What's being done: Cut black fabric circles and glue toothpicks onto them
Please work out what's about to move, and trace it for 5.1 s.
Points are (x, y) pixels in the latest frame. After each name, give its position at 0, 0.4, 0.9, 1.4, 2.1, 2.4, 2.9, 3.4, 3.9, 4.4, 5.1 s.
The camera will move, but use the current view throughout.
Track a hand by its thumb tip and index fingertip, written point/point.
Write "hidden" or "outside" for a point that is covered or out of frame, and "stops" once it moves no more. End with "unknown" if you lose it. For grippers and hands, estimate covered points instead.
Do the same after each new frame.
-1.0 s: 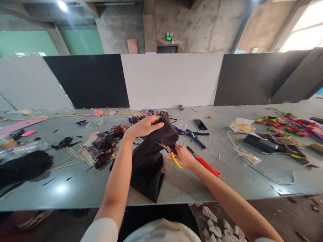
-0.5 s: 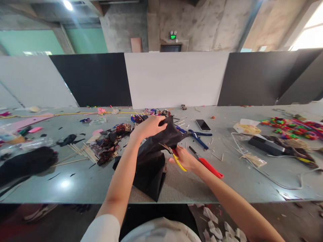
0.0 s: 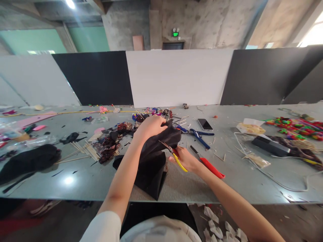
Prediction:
left hand: (167, 128)/(162, 130) (173, 130)/(161, 131) (174, 130)/(165, 133) (177, 130)/(173, 136) (177, 131)/(178, 133) (175, 129)/(176, 131) (174, 127)/(175, 130) (172, 127)/(174, 131) (173, 129)/(174, 132) (171, 129)/(173, 133) (173, 126)/(173, 132)
right hand: (168, 158)/(172, 154) (167, 156)/(173, 156) (169, 152)/(174, 153) (169, 152)/(175, 155) (170, 151)/(178, 156) (170, 151)/(178, 156) (170, 151)/(179, 157) (169, 150)/(179, 158) (169, 151)/(178, 158) (169, 154)/(178, 159) (169, 151)/(180, 158)

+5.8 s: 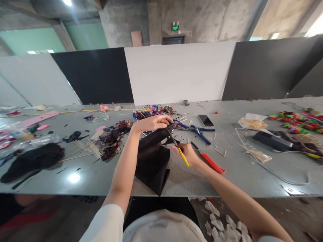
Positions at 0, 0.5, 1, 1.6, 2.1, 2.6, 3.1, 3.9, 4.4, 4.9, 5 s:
large black fabric sheet: (153, 160) (152, 160) (151, 160) (151, 160) (150, 159) (139, 149) (142, 142) (154, 154) (154, 143) (170, 130) (172, 128)
small black fabric piece: hidden hidden hidden hidden hidden hidden hidden (194, 132) (209, 125) (202, 131) (201, 132)
left hand: (168, 127)/(174, 124) (167, 133)/(175, 129) (165, 134)/(174, 130) (165, 135)/(176, 131) (161, 131)/(170, 123) (133, 127)/(138, 114) (162, 138)/(172, 128) (174, 156)/(176, 139) (154, 134)/(162, 133) (177, 110)/(181, 113) (185, 107)/(188, 111)
right hand: (170, 148)/(181, 154) (171, 150)/(180, 154) (171, 149)/(180, 154) (171, 148)/(180, 154) (171, 148)/(180, 153) (176, 149)/(179, 150) (174, 145)/(174, 134) (189, 132)/(187, 136) (207, 124)/(203, 120) unknown

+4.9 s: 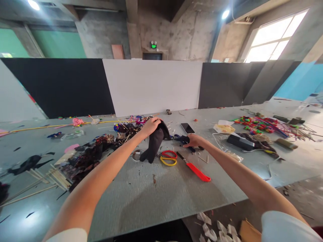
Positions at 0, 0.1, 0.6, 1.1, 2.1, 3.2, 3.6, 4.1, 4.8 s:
large black fabric sheet: (154, 143) (157, 140) (184, 129) (207, 150) (211, 147) stops
small black fabric piece: (185, 139) (185, 140) (218, 121) (204, 142) (149, 150) (141, 160) (142, 164) (139, 161) (139, 165)
left hand: (159, 121)/(163, 123) (167, 118)/(170, 121) (201, 140)/(206, 129) (228, 173)/(236, 167) (144, 152)/(146, 149) (138, 160)/(133, 164) (137, 156)/(131, 161) (133, 150)/(133, 150) (134, 151)/(135, 149)

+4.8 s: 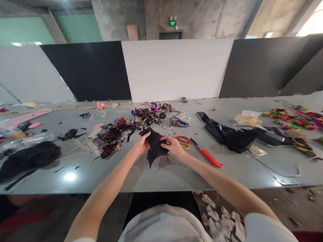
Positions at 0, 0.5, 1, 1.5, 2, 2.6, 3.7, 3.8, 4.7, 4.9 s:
small white ring: hidden hidden (166, 126) (153, 138) (152, 137) (153, 137) (150, 138) (150, 138) (156, 137) (156, 137)
right hand: (161, 146)/(161, 141) (166, 140)/(164, 136) (166, 127)/(166, 128) (156, 145)/(153, 144) (157, 145)/(153, 144) (157, 145)/(153, 145) (165, 134)/(163, 136) (164, 135)/(163, 137) (161, 136)/(162, 138) (161, 136)/(162, 139)

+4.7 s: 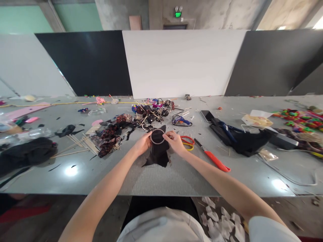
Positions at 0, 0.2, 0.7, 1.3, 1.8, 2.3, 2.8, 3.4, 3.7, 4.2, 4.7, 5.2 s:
small white ring: (157, 136) (158, 137) (160, 138) (158, 151) (157, 153) (156, 153) (156, 154) (154, 153) (154, 153) (156, 152) (158, 150) (160, 151)
left hand: (152, 132)/(157, 132) (154, 133)/(156, 134) (153, 131)/(155, 134) (148, 131)/(149, 130) (143, 130)/(142, 125) (144, 132)/(146, 129) (158, 147)/(162, 143) (150, 156)/(154, 149) (149, 156)/(154, 149) (150, 155)/(155, 149) (150, 156)/(153, 137) (150, 156)/(153, 137)
right hand: (163, 135)/(164, 138) (163, 135)/(164, 138) (164, 135)/(164, 139) (159, 145)/(158, 146) (157, 146)/(156, 149) (157, 147)/(156, 149) (168, 137)/(167, 139) (154, 159)/(154, 158) (152, 160)/(153, 158) (157, 158)/(154, 157) (158, 155)/(158, 157) (156, 154)/(162, 161)

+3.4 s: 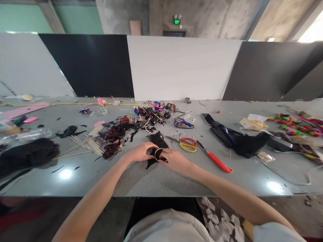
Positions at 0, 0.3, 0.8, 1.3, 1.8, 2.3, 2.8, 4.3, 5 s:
small white ring: (159, 155) (159, 155) (161, 153) (164, 152) (165, 152) (166, 142) (158, 155) (160, 155) (162, 155)
left hand: (155, 157)/(159, 150) (154, 158)/(159, 151) (155, 157)/(160, 151) (155, 158)/(157, 139) (155, 158)/(158, 139) (155, 158)/(159, 142) (150, 150)/(156, 140) (150, 153)/(159, 146) (160, 156)/(167, 150)
right hand: (160, 160)/(160, 160) (158, 162)/(159, 159) (162, 160)/(160, 159) (163, 156)/(164, 158) (161, 156)/(167, 163) (165, 148)/(162, 149) (160, 163)/(155, 160) (162, 161)/(159, 159) (215, 158)/(216, 155)

